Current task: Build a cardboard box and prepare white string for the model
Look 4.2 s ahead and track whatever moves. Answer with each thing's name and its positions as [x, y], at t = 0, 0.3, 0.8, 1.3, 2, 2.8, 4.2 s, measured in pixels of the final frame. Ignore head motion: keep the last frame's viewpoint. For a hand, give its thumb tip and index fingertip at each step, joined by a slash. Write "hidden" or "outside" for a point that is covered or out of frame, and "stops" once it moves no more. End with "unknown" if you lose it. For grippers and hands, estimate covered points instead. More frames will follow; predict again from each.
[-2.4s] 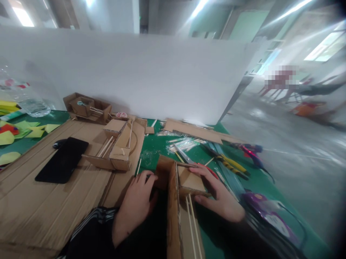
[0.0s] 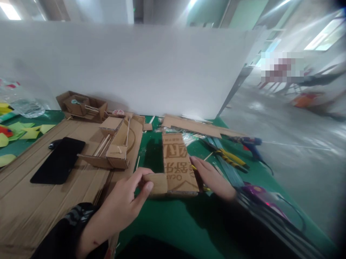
printed cardboard box assembly: [178, 167] [177, 167] [177, 166] [177, 166] [177, 166] [177, 166] [163, 156]
small cardboard square: [156, 183] [157, 184] [156, 183] [156, 183] [156, 182] [155, 182] [144, 172]
left hand: [151, 183]/[152, 177] [152, 183]/[155, 177] [152, 183]/[153, 175] [152, 184]/[155, 174] [145, 182]/[147, 168] [144, 177]/[143, 165] [130, 172]/[133, 161]
right hand: [189, 158]/[180, 159] [183, 170]/[178, 162] [183, 169]/[177, 162] [182, 168]/[177, 160] [183, 169]/[179, 162] [183, 169]/[179, 162] [175, 156]/[172, 151]

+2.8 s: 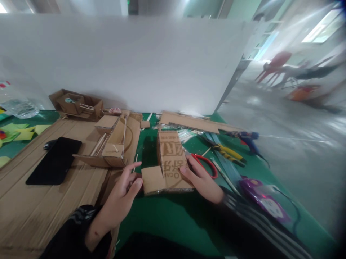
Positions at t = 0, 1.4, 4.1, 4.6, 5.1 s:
printed cardboard box assembly: [174, 163] [160, 154] [160, 155] [158, 152] [158, 152]
small cardboard square: [153, 179] [141, 169] stops
left hand: [141, 175]/[141, 163] [128, 171]/[130, 159] [129, 169]/[128, 176] [135, 169]/[131, 168] [135, 168]/[131, 168]
right hand: [180, 165]/[176, 158] [172, 152]/[169, 148] unknown

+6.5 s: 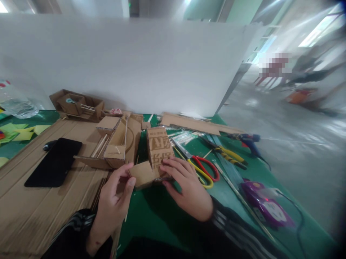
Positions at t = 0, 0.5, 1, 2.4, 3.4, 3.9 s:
printed cardboard box assembly: [160, 153] [160, 154] [159, 152] [158, 152] [156, 151] [148, 151]
small cardboard square: [142, 173] [144, 173] [143, 172] [142, 171] [141, 167] [124, 166]
left hand: [132, 179]/[132, 165] [133, 178]/[138, 167] [133, 180]/[138, 169] [139, 184]/[139, 171] [135, 181]/[135, 165] [117, 180]/[118, 164]
right hand: [167, 179]/[160, 169] [167, 179]/[161, 168] [153, 175]/[153, 176] [154, 171]/[146, 164] [157, 178]/[152, 160] [143, 180]/[140, 166]

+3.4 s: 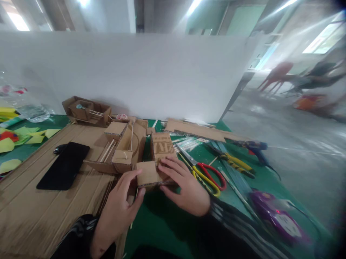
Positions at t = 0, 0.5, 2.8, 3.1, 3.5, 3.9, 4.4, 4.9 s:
printed cardboard box assembly: [162, 157] [154, 158] [151, 165] [146, 166] stops
small cardboard square: [147, 173] [131, 172] stops
blue hot glue gun: [256, 150] [256, 150] hidden [151, 219] [151, 208] [151, 208] [153, 207] [155, 207]
left hand: [142, 187]/[141, 171] [124, 185]/[125, 169] [125, 188]/[129, 170] [123, 190]/[129, 169] [120, 193]/[128, 169] [121, 191]/[128, 169] stops
right hand: [163, 184]/[158, 167] [149, 186]/[147, 172] unknown

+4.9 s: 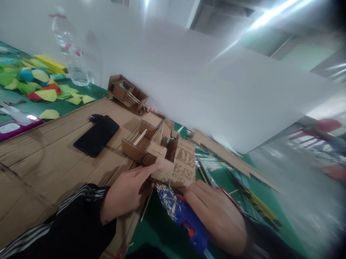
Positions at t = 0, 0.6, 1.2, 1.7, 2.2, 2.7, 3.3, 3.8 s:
blue hot glue gun: [185, 217] [189, 218] [192, 220] [195, 221] [197, 223] [200, 224] [203, 226] [203, 227]

